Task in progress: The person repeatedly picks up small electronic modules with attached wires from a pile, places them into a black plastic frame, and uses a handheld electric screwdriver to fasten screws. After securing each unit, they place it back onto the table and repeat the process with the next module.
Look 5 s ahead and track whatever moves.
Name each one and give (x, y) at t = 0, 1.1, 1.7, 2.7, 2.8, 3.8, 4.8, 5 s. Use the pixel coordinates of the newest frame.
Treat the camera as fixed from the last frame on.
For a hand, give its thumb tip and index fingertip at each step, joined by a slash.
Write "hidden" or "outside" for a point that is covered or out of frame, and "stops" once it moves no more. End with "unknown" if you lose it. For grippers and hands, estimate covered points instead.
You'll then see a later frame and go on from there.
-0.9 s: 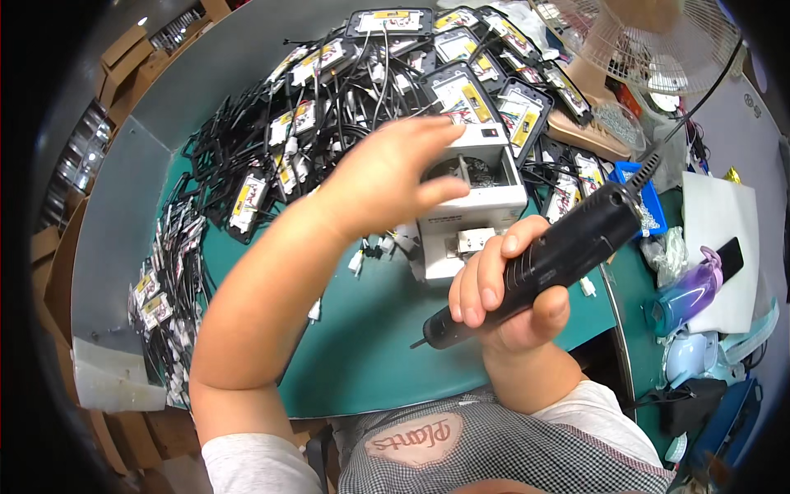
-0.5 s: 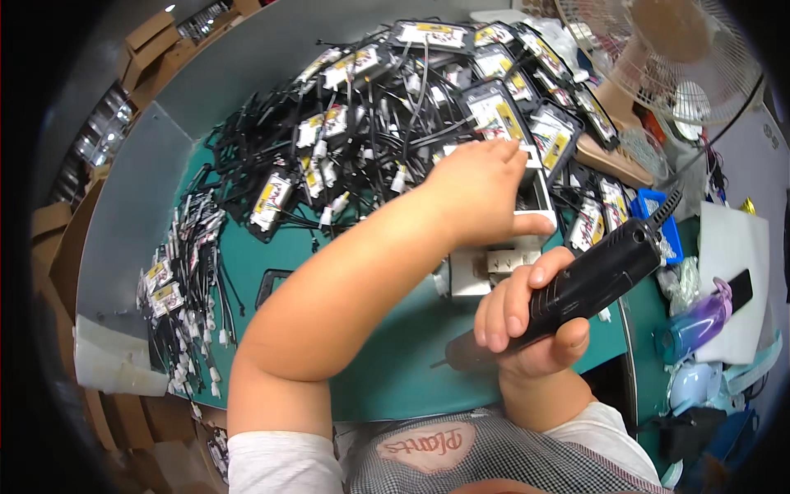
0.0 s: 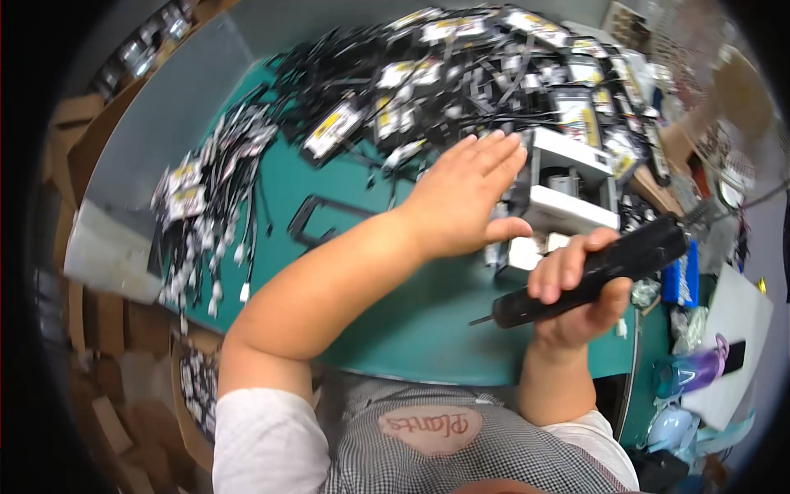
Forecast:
black electric screwdriver: (590, 272) (457, 252) (452, 256) stops
black plastic frame: (333, 222) (333, 222) (333, 217) (332, 208) (332, 209) (329, 214) (333, 203) (334, 205)
left hand: (517, 228)/(518, 154) (338, 266)/(330, 227) (328, 249)/(321, 238) (322, 243)/(316, 234) (322, 243)/(316, 234) (327, 243)/(317, 233) (325, 250)/(311, 241) (324, 250)/(311, 240)
right hand: (633, 290)/(592, 236) (440, 250)/(455, 232) (432, 255)/(447, 235) (430, 252)/(443, 237) (430, 252)/(443, 237) (431, 251)/(447, 231) (429, 257)/(442, 238) (428, 258)/(441, 237)

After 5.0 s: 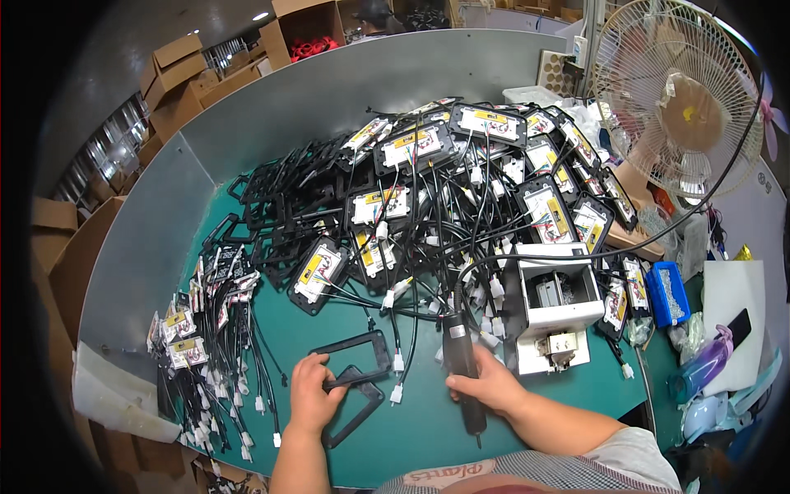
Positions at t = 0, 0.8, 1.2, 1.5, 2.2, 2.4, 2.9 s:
black plastic frame: (351, 361) (354, 357) (337, 354) (300, 333) (306, 300) (340, 294) (336, 298)
black plastic frame: (349, 408) (349, 408) (349, 408) (313, 393) (314, 341) (347, 345) (345, 346)
left hand: (342, 388)/(328, 383) (345, 382)/(335, 371) (323, 375)/(315, 371) (298, 359)/(289, 355) (311, 305)/(303, 295) (346, 328)/(332, 305) (316, 309)/(306, 284)

